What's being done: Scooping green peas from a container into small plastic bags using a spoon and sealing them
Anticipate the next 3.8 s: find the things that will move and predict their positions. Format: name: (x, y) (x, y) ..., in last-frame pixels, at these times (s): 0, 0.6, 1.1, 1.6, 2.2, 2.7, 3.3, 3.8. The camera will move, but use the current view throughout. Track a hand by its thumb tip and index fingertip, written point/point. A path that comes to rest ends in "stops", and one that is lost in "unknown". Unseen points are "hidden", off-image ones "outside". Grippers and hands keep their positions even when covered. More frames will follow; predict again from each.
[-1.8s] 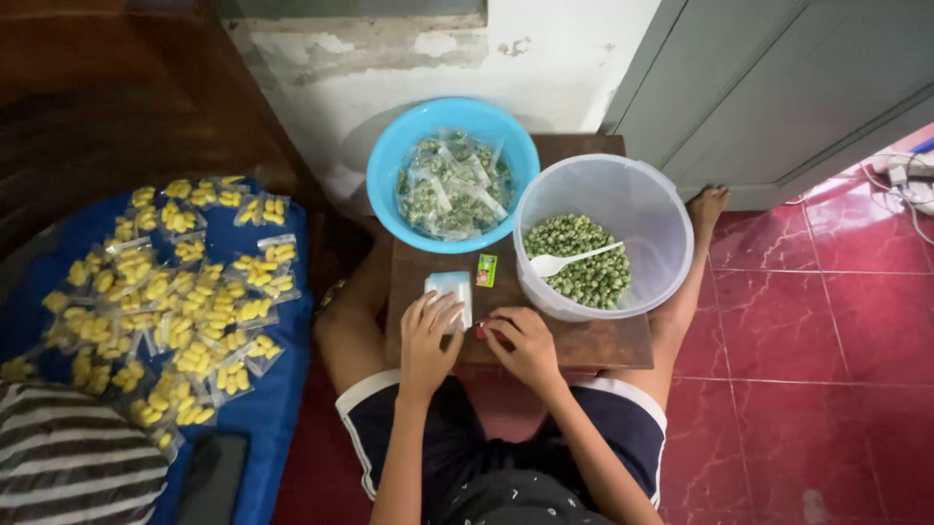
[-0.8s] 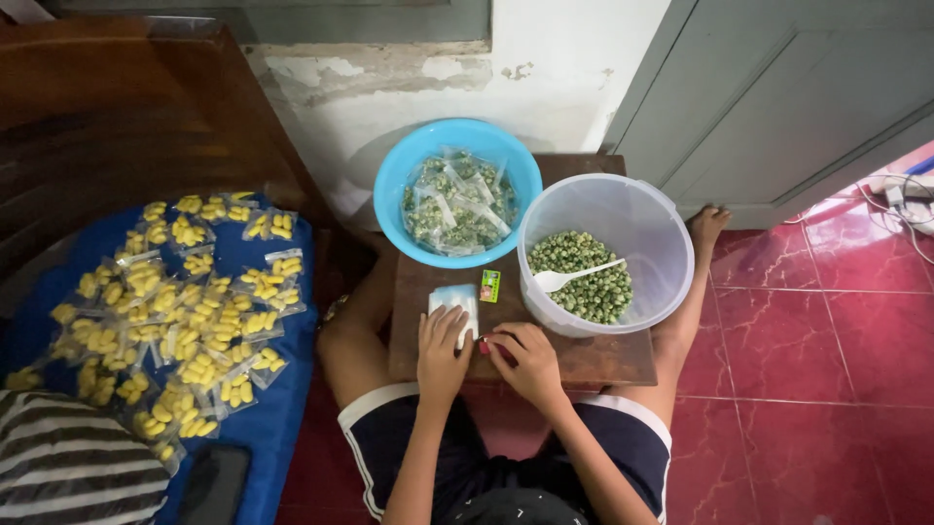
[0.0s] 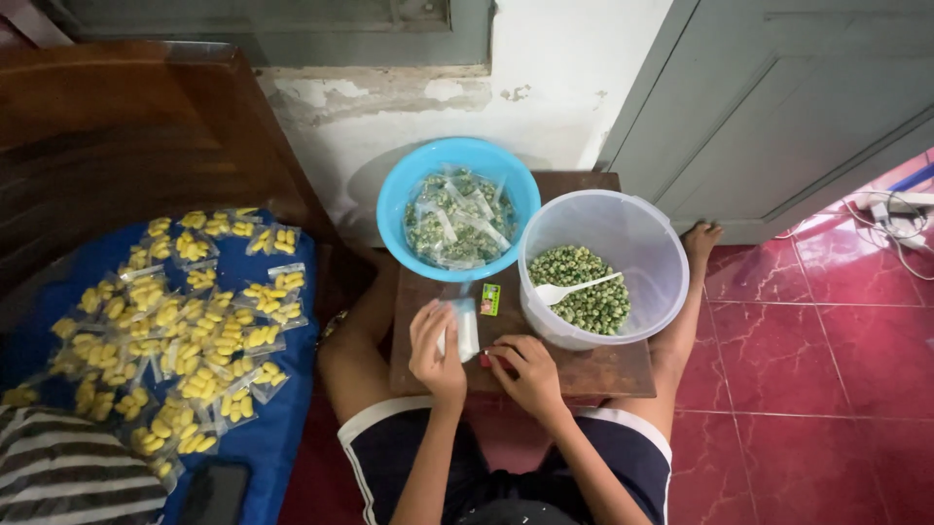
small clear plastic bag: (454, 318) (488, 260) (525, 290) (532, 285) (525, 281) stops
left hand: (454, 318)/(452, 309) (496, 265)/(489, 239) (515, 285)/(519, 280) (512, 281)/(508, 262) (492, 277)/(510, 272) (509, 289)/(504, 289) (498, 287)/(505, 281) (509, 298)/(510, 276)
right hand: (492, 356)/(492, 353) (538, 343)/(535, 348) (541, 284)/(536, 276) (555, 278)/(551, 275) (551, 279)/(546, 271) (555, 281)/(550, 280) (553, 283)/(530, 276) (540, 294)/(533, 284)

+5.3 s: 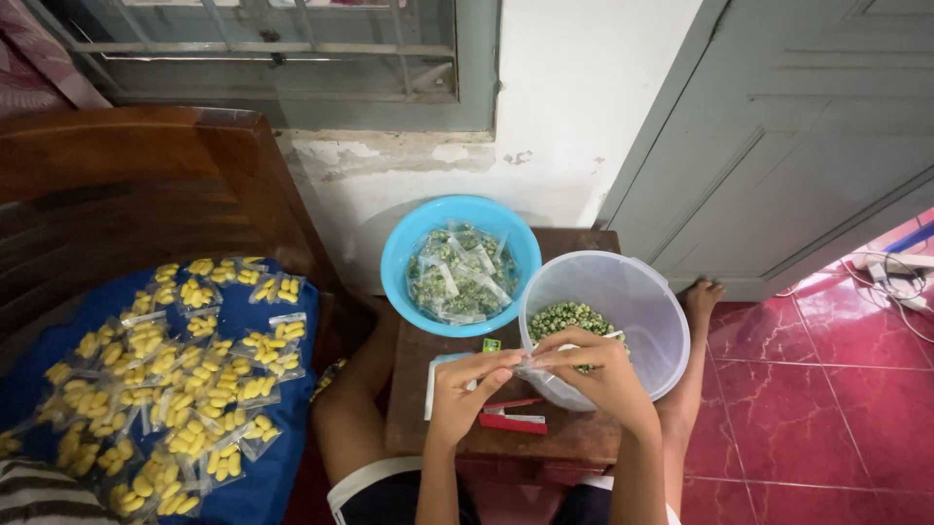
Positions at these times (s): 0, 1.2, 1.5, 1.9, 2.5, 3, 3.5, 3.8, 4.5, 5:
small clear plastic bag: (528, 362) (514, 368) (513, 371) (524, 373) (536, 383) (535, 384) (524, 352) (527, 349) (502, 335) (487, 333)
white plastic spoon: (575, 346) (575, 346) (575, 346) (575, 346) (575, 346) (575, 346) (575, 346) (567, 348) (565, 321) (566, 316)
left hand: (510, 370)/(518, 358) (490, 373)/(498, 358) (492, 377)/(498, 360) (499, 377)/(509, 354) (521, 404)/(520, 375) (519, 395)/(518, 373) (506, 364)/(503, 349) (513, 364)/(511, 340) (497, 355)/(492, 330) (470, 349)/(464, 325)
right hand: (543, 364)/(528, 363) (527, 383)/(524, 360) (525, 385)/(520, 369) (533, 387)/(531, 365) (549, 406)/(550, 383) (556, 396)/(551, 378) (583, 309)/(575, 300) (585, 348)/(580, 332) (579, 330)/(585, 324) (578, 307)/(591, 315)

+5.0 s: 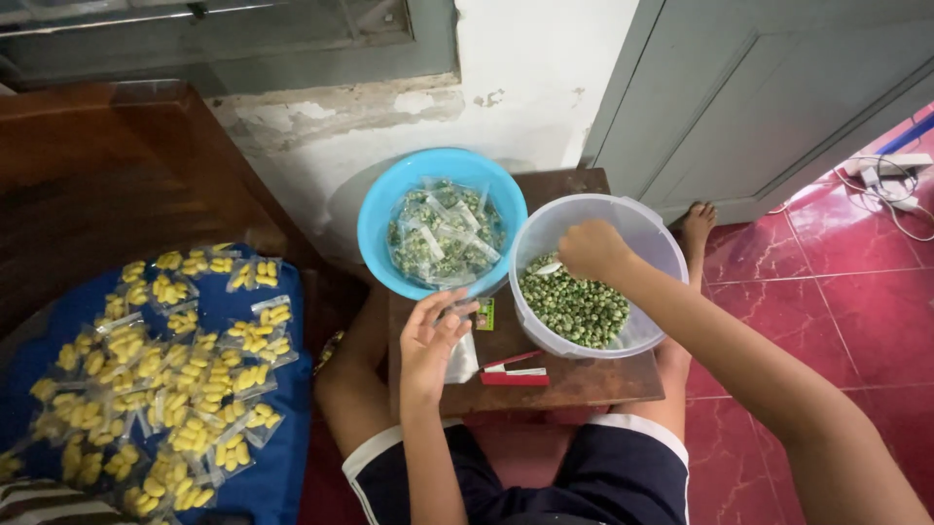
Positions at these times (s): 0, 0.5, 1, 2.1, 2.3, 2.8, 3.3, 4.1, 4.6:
white plastic spoon: (556, 265) (546, 262) (544, 265) (545, 253) (545, 253) (549, 240) stops
left hand: (458, 316)/(449, 292) (473, 316)/(467, 290) (464, 316)/(455, 292) (465, 313)/(459, 288) (466, 314)/(459, 290) (465, 315)/(457, 292) (469, 315)/(462, 290) (474, 315)/(466, 290) (473, 317)/(470, 288)
right hand: (567, 255)/(581, 261) (557, 256)/(569, 256) (538, 265)/(551, 261) (549, 238)/(549, 247) (552, 233)/(552, 247) (557, 218)/(559, 238) (553, 218)/(562, 234) (548, 225)/(559, 238) (551, 226)/(557, 238)

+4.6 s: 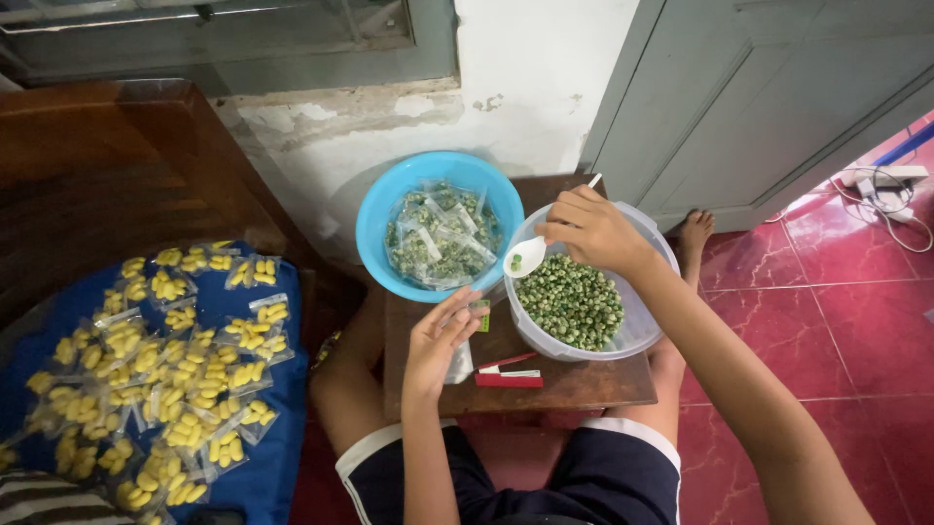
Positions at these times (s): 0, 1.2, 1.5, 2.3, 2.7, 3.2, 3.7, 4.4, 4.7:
small clear plastic bag: (477, 298) (432, 289) (419, 292) stops
white plastic spoon: (540, 242) (549, 248) (567, 279) (556, 268) (551, 273) (553, 267) (548, 261) (542, 265) (541, 268)
left hand: (467, 315)/(465, 287) (417, 306)/(436, 288) (400, 309)/(422, 287) stops
right hand: (545, 226)/(551, 238) (543, 240)/(566, 241) (563, 263)/(582, 263) (564, 266)/(572, 267) (559, 265)/(571, 271) (566, 261)/(568, 267) (561, 262)/(565, 265) (539, 269)/(547, 263) (536, 276)/(539, 268)

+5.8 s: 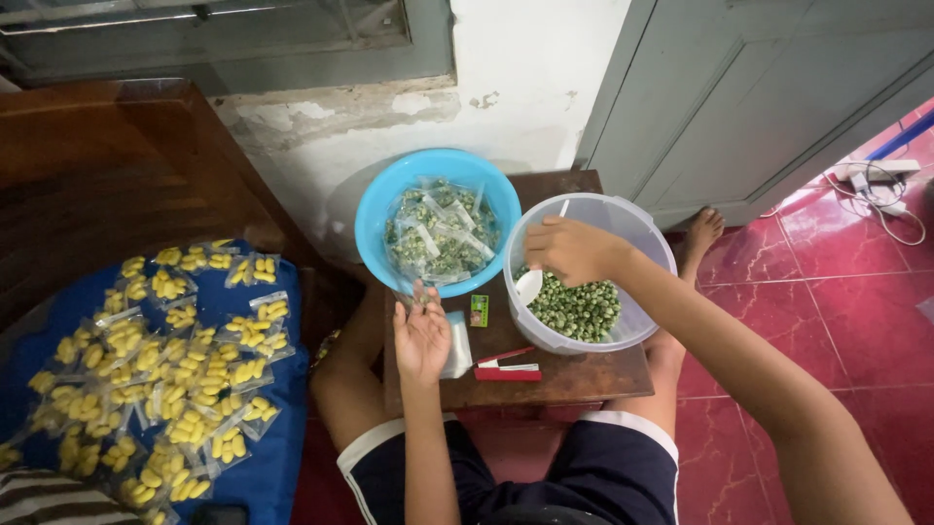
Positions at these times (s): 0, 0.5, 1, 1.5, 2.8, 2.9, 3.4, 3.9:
white plastic spoon: (537, 270) (546, 297) (541, 282) (544, 258) (536, 278) (537, 277) (539, 283) (540, 268)
right hand: (526, 270)/(544, 266) (541, 303)/(554, 295) (537, 286)/(545, 279) (535, 264)/(549, 258) (524, 283)/(541, 277) (527, 280)/(542, 276) (530, 288)/(543, 285) (530, 271)/(539, 271)

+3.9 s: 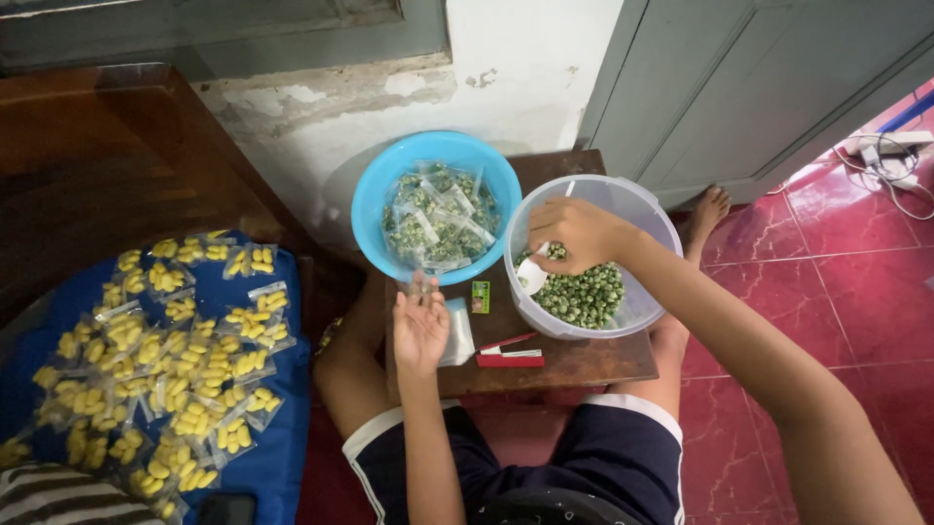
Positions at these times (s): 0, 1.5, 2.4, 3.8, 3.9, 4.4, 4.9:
small clear plastic bag: (419, 281) (470, 271) (466, 266) (448, 260) (444, 258) (443, 267) (451, 277)
white plastic spoon: (541, 255) (547, 217) (532, 225) (494, 214) (516, 174) (581, 179) (559, 241)
left hand: (399, 294)/(418, 272) (475, 297)/(453, 275) (470, 291)/(457, 276) (460, 290)/(438, 268) (448, 287)/(434, 263) (427, 289)/(438, 265) (432, 289)/(446, 267)
right hand: (531, 258)/(541, 258) (533, 217)/(546, 219) (523, 227)/(518, 220) (510, 220)/(504, 219) (527, 185)/(540, 185) (596, 181)/(573, 172) (571, 236)/(569, 235)

